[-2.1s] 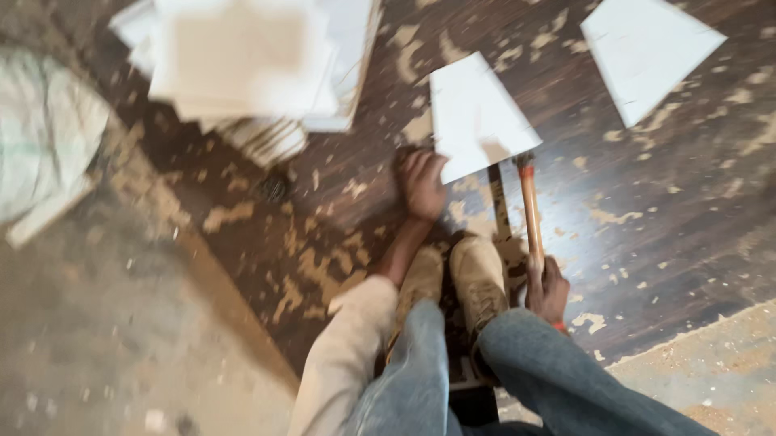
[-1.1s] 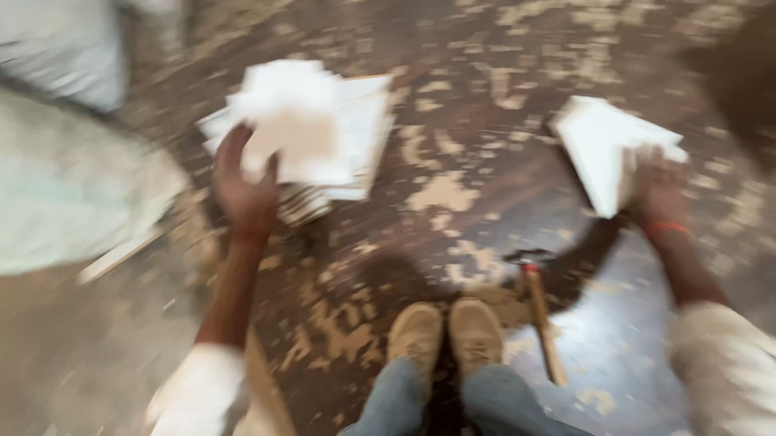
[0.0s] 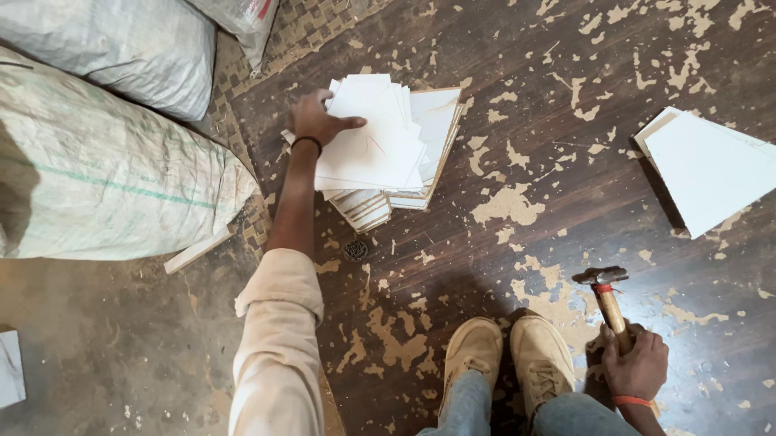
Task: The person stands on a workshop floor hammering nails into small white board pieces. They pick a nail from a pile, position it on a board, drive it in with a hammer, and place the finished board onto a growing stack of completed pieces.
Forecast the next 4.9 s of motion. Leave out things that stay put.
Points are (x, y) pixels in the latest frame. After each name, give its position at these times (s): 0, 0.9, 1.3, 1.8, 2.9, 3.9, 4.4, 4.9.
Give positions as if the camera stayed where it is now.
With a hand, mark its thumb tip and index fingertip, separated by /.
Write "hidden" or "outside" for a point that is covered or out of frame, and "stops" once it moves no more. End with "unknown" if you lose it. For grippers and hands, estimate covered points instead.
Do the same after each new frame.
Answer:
wooden-handled hammer: (610, 310) (611, 309) (609, 310) (606, 310) (595, 297) (534, 264) (536, 264) (574, 262)
white trapezoid board: (364, 136) (363, 136) (358, 129) (519, 255) (478, 260) stops
left hand: (365, 127)/(330, 95) (341, 96)/(321, 94) (334, 67)/(313, 77) (477, 267)/(476, 277) (376, 259)/(374, 251) (493, 223)/(490, 213) stops
right hand: (605, 328)/(631, 331) (606, 329)/(633, 332) (601, 332)/(625, 329) (604, 334)/(626, 330) (590, 337)/(627, 340) (553, 316)/(552, 324) (548, 312)/(555, 319) (585, 313)/(574, 319)

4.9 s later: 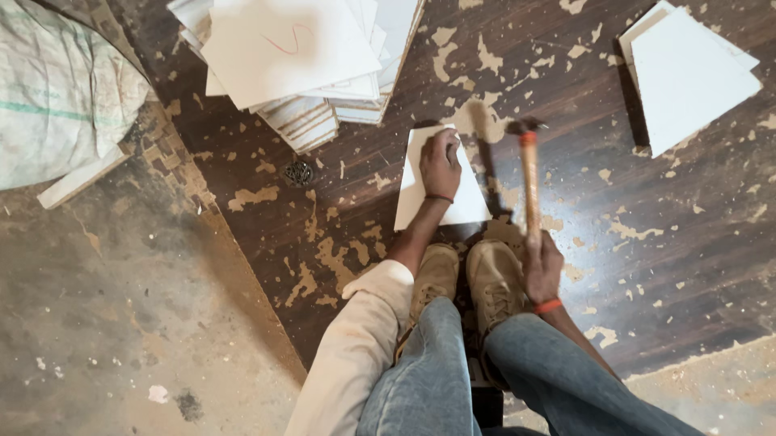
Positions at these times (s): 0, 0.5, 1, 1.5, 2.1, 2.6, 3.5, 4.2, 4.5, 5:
wooden-handled hammer: (531, 184) (572, 198) (542, 192) (549, 186) (545, 188) (548, 209) (533, 245) (517, 234) (519, 233) (570, 226)
white trapezoid board: (439, 180) (464, 154) (464, 154) (464, 154) (464, 154) (464, 154) (454, 155) (453, 154) (454, 155) (484, 151)
left hand: (457, 140)/(454, 126) (369, 208)/(355, 167) (298, 175)/(291, 168) (304, 178)/(299, 177) (293, 183)/(287, 171) (466, 180)/(464, 173) (489, 190)/(496, 185) (485, 191)/(492, 175) (487, 190)/(495, 174) (540, 178)/(535, 147)
right hand: (536, 233)/(523, 238) (565, 240)/(554, 251) (542, 232)/(543, 248) (548, 229)/(552, 246) (544, 230)/(548, 248) (544, 251)/(532, 262) (537, 282)/(521, 287) (526, 274)/(520, 279) (523, 275)/(523, 277) (559, 267)/(552, 271)

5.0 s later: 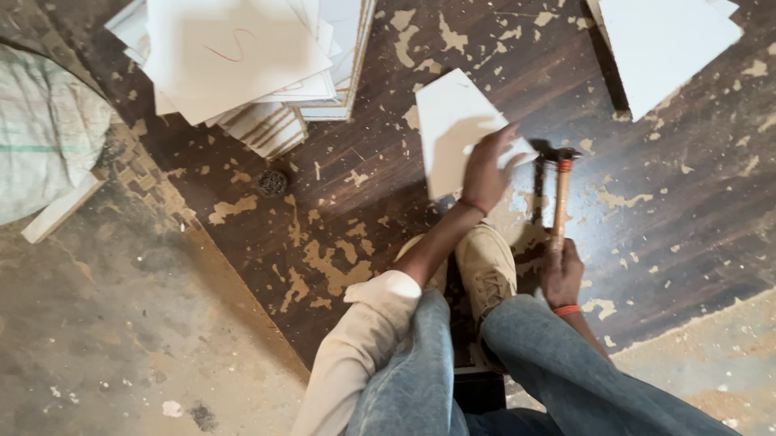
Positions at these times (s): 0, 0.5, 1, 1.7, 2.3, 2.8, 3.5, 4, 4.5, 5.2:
wooden-handled hammer: (561, 200) (574, 194) (570, 198) (574, 188) (468, 153) (497, 144) (549, 218) (548, 219) (534, 217) (496, 219)
white trapezoid board: (464, 133) (480, 130) (480, 130) (478, 131) (485, 131) (485, 128) (481, 129) (481, 129) (477, 129) (483, 122)
left hand: (524, 155)/(516, 123) (278, 188)/(270, 186) (272, 189)/(260, 180) (431, 110)/(429, 103) (436, 111)/(432, 96) (442, 107)/(437, 90) (297, 164)/(298, 167) (452, 184)/(448, 168) (451, 173)/(454, 155) (446, 175)/(456, 153)
right hand: (554, 242)/(548, 247) (568, 229)/(558, 241) (561, 235)/(553, 251) (563, 240)/(547, 244) (489, 205)/(494, 214) (514, 199)/(508, 209) (551, 262)/(544, 273) (549, 260)/(542, 278) (538, 266)/(526, 280) (524, 264)/(526, 269)

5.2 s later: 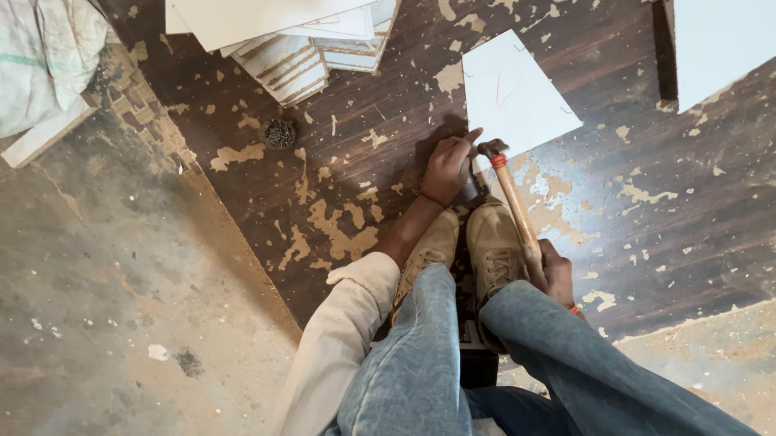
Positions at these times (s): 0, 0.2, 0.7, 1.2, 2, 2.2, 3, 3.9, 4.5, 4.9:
wooden-handled hammer: (512, 201) (513, 202) (556, 223) (568, 241) (564, 217) (564, 219) (557, 208) (565, 205) (563, 197) (564, 196)
white trapezoid board: (513, 97) (513, 96) (509, 94) (712, 29) (730, 26) stops
white trapezoid board: hidden hidden outside outside outside outside (489, 120) (487, 99) stops
small clear nail cup: (280, 133) (280, 133) (280, 133) (280, 133) (280, 133) (280, 133) (280, 133) (280, 133) (290, 139) (352, 132)
pile of small nails: hidden hidden hidden hidden hidden hidden hidden hidden (289, 139) (356, 131)
left hand: (464, 149)/(478, 127) (470, 152)/(479, 129) (460, 141)/(466, 134) (433, 117)/(417, 83) (294, 51)/outside (314, 87)/outside (479, 174)/(496, 142) (425, 157)/(452, 143) (288, 143)/(268, 128) (369, 144)/(359, 116)
right hand: (529, 250)/(530, 254) (532, 257)/(529, 255) (546, 258)/(581, 242) (648, 78)/(637, 81) (542, 234)/(563, 229) (538, 240)/(553, 234) (530, 233)/(553, 230) (543, 227)/(565, 227) stops

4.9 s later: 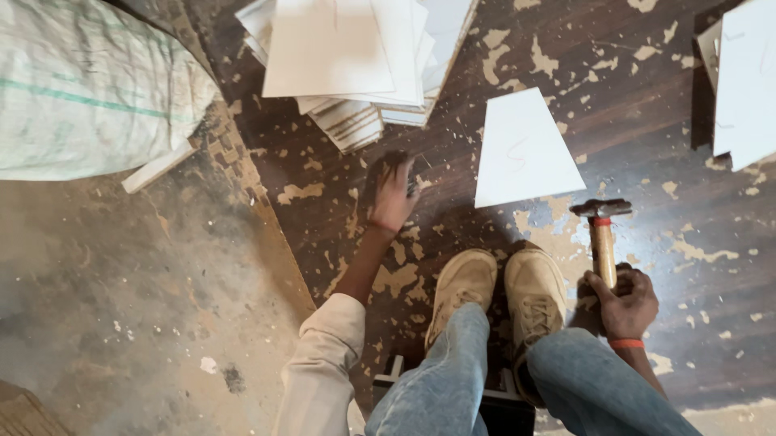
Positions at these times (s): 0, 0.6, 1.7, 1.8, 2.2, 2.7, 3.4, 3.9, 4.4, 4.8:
wooden-handled hammer: (604, 246) (603, 244) (613, 201) (598, 214) (616, 233) (593, 164) (571, 154) (637, 183) (639, 183) (645, 180)
small clear nail cup: (398, 173) (396, 165) (392, 156) stops
pile of small nails: (400, 172) (423, 164) (419, 156) stops
left hand: (413, 186)/(406, 160) (401, 191)/(404, 152) (498, 170)/(497, 160) (507, 152)/(506, 141) (529, 107)/(530, 99) (529, 117)/(533, 103) (536, 115)/(535, 89) (431, 160)/(419, 153) (486, 165)/(489, 159) (540, 186)/(545, 177)
right hand: (590, 276)/(616, 279) (585, 276)/(609, 283) (589, 248)/(614, 245) (581, 255)/(608, 250) (583, 288)/(591, 290) (578, 236)/(566, 241) (571, 223)/(569, 232) (618, 246)/(601, 262) (610, 242)/(592, 256) (609, 247)/(587, 261)

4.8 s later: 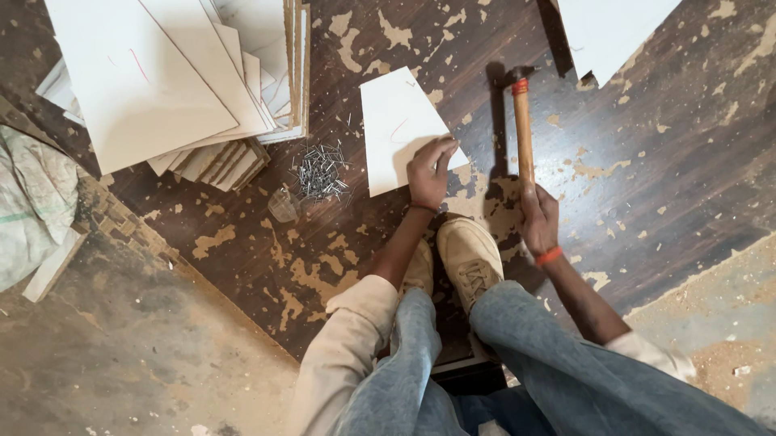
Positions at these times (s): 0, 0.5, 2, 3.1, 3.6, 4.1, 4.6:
wooden-handled hammer: (524, 131) (503, 199) (563, 173) (451, 143) (464, 146) (534, 146) (529, 178)
white trapezoid board: (404, 133) (407, 133) (447, 121) (452, 122) (456, 121) (469, 82) (457, 87)
left hand: (453, 150)/(455, 141) (455, 149)/(454, 136) (375, 158)/(375, 152) (400, 107)/(398, 92) (403, 108)/(391, 84) (406, 89)/(395, 76) (385, 124)/(384, 124)
right hand: (532, 186)/(519, 204) (521, 251)/(516, 266) (558, 223)/(549, 236) (488, 198)/(487, 210) (480, 195)/(487, 204) (539, 201)/(530, 217) (533, 223)/(524, 237)

